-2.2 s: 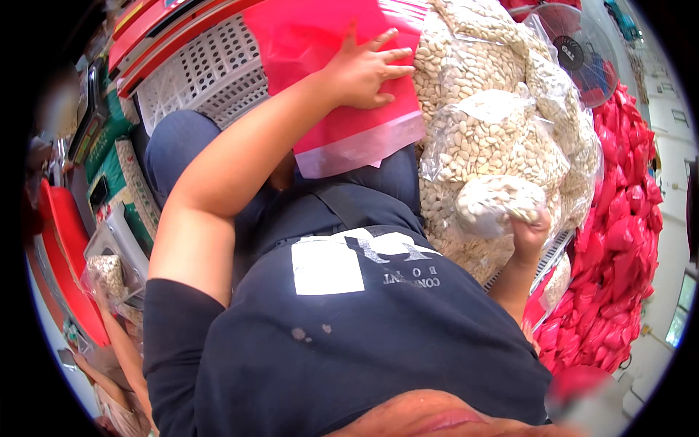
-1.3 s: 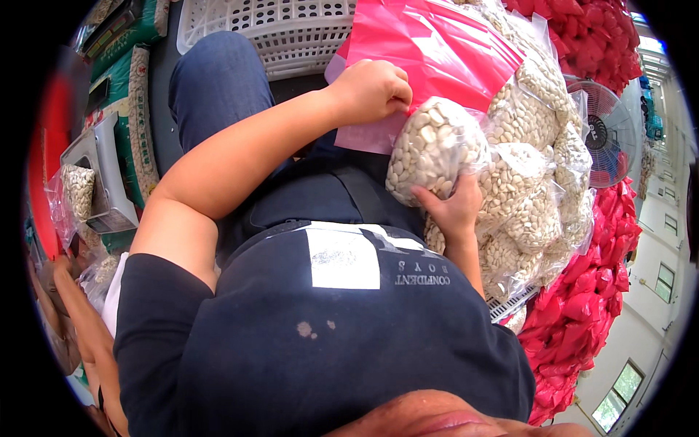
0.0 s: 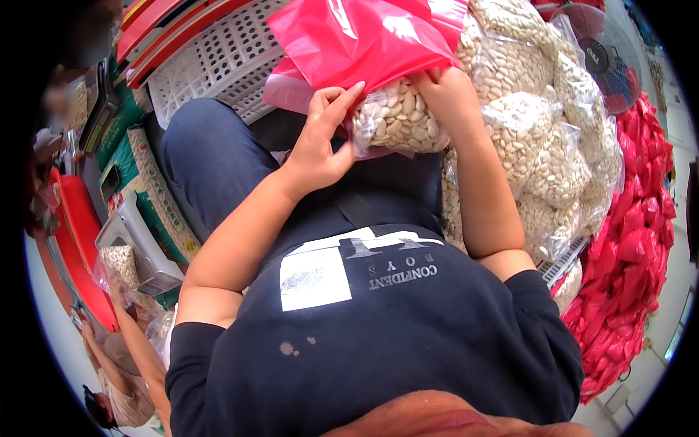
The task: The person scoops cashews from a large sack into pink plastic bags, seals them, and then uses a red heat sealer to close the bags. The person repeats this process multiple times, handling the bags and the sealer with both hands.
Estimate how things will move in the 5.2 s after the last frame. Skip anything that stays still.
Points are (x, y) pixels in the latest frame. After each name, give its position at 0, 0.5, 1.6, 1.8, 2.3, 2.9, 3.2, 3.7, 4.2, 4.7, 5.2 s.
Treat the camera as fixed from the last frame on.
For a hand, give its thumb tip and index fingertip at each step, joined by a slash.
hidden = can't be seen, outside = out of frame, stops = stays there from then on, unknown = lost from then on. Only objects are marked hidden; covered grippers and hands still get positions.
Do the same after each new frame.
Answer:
pink plastic mailer bag: (366, 42) (380, 54) (412, 144) (392, 148) (393, 139) (400, 137) (390, 133) (375, 132) (358, 128) (376, 140) (385, 147)
left hand: (355, 136)/(362, 86) (342, 104)/(325, 97) (290, 183)/(334, 154) (283, 209)/(312, 195) (326, 147)/(353, 139) (323, 160)/(325, 169) (327, 153)/(333, 161) (318, 153)/(315, 148) (313, 144)/(309, 139) (312, 126)/(311, 119) (308, 136)/(314, 129)
right hand: (410, 66)/(416, 69) (503, 104)/(492, 110) (510, 208)/(503, 206) (452, 200)/(451, 173) (449, 181)/(445, 170) (471, 176)/(463, 187) (465, 166)/(460, 171) (495, 70)/(494, 76) (316, 149)/(317, 134) (615, 155)/(609, 147) (510, 176)/(522, 192)

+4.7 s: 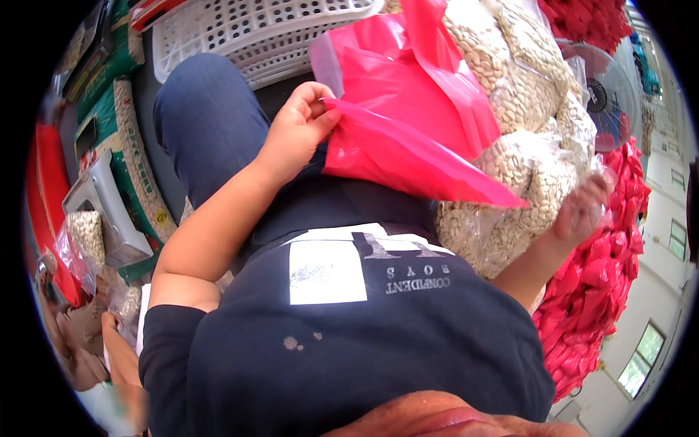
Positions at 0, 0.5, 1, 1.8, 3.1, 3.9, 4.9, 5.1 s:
pink plastic mailer bag: (402, 137) (412, 146) (397, 132) (403, 132) (413, 140) (409, 139) (412, 144) (422, 149)
left hand: (337, 109)/(337, 101) (331, 119)/(340, 112) (332, 124)/(336, 113) (337, 123)/(330, 119) (433, 228)/(436, 211) (433, 228)/(440, 213) (401, 173)/(402, 171) (377, 166)/(379, 166)
right hand: (606, 192)/(602, 185) (505, 191)/(513, 206) (476, 97)/(478, 87) (409, 122)/(404, 109) (613, 130)/(597, 93) (470, 213)/(486, 198) (554, 180)/(553, 178) (508, 223)/(517, 240)

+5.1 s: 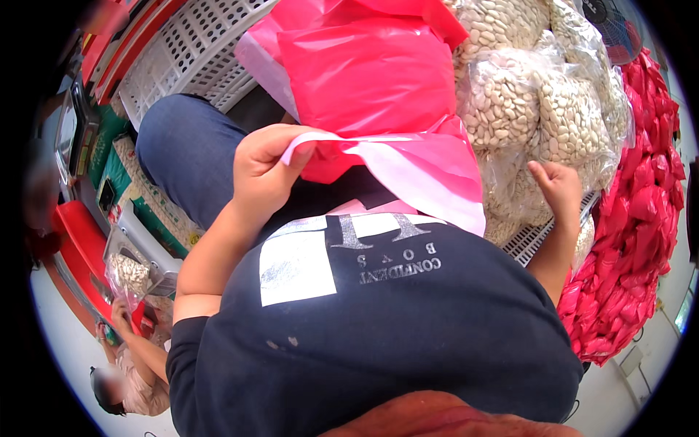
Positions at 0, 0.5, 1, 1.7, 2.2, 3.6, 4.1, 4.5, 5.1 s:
pink plastic mailer bag: (377, 107) (392, 118) (371, 95) (376, 93) (379, 92) hidden hidden hidden hidden
pink plastic mailer bag: (344, 13) (344, 13) (344, 13) (344, 13) (344, 13) (368, 36) (363, 27) (362, 8) (380, 4)
clear bag of pale nuts: (573, 118) (573, 118) (573, 118) (573, 118) (573, 118) (573, 118) (571, 119) (625, 125) (462, 91)
left hand: (310, 145)/(326, 141) (308, 154)/(320, 145) (292, 124)/(310, 128) (296, 79)/(294, 108) (361, 80)/(371, 38) (396, 35)/(443, 14) outside (471, 14)/outside outside
right hand: (527, 165)/(543, 184) (471, 209)/(490, 186) (512, 135)/(512, 129) (457, 67)/(468, 76) (408, 30)/(412, 34) (687, 191)/(682, 190) (581, 129)/(571, 140) (623, 134)/(623, 140) (455, 100)/(483, 91)

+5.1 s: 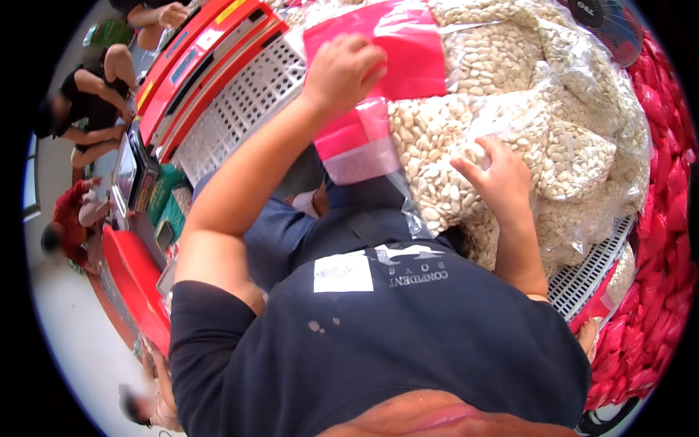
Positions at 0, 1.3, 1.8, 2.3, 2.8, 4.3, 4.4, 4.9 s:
pink plastic mailer bag: (371, 87) (341, 93) (338, 83) (354, 80) (359, 65) (377, 82) (394, 120) outside
clear bag of pale nuts: (442, 158) (349, 186) (363, 164) (397, 170) (364, 136) (398, 186) (404, 199) hidden
left hand: (381, 69)/(380, 57) (338, 126)/(334, 117) (331, 114)/(326, 111) (369, 154)/(375, 138) (335, 129)/(326, 112) (354, 159)/(372, 170) (335, 157)/(364, 185) outside/(199, 3)
right hand: (448, 163)/(481, 146) (404, 159)/(395, 145) (407, 133)/(405, 138) (446, 106)/(427, 103) (457, 124)/(451, 126) (438, 136)/(425, 135) (457, 125)/(440, 122) outside

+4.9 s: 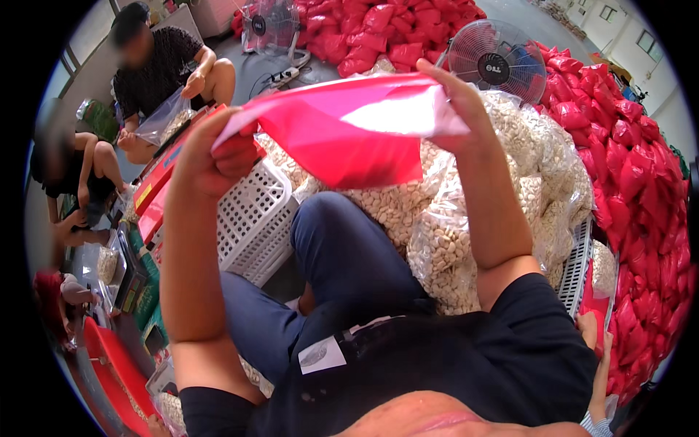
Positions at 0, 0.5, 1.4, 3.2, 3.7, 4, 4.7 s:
pink plastic mailer bag: (349, 129) (354, 235) (354, 271) (336, 262) (327, 276) (329, 275) (352, 273)
left hand: (239, 111)/(239, 133) (290, 259)/(289, 276) (290, 297)/(296, 273) (298, 276)/(294, 268) (289, 272)/(256, 254) (290, 269)/(261, 246) (267, 266)/(268, 258)
right hand: (420, 66)/(418, 82) (422, 205)/(413, 210) (433, 253)/(424, 240) (380, 157)/(387, 160) (289, 275)/(290, 264) (285, 271)/(289, 262) (512, 275)/(522, 280)

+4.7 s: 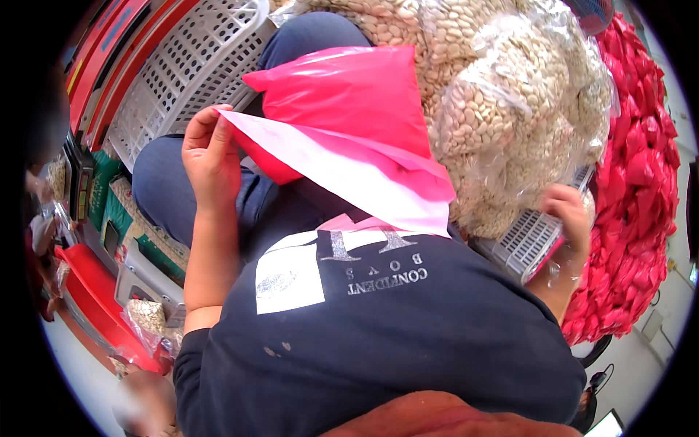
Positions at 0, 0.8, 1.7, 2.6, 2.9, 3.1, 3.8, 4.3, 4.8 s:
pink plastic mailer bag: (347, 131) (343, 125) (342, 110) hidden hidden hidden hidden hidden hidden
left hand: (218, 121)/(220, 107) (225, 118)/(225, 110) (273, 79)/(275, 79) (171, 132)/(175, 128) (165, 120)/(169, 122) (155, 124)/(165, 130) (147, 125)/(155, 140) (144, 127)/(154, 141) (150, 131)/(159, 144)
right hand: (544, 200)/(549, 208) (462, 175)/(463, 168) (392, 53)/(410, 63) unknown

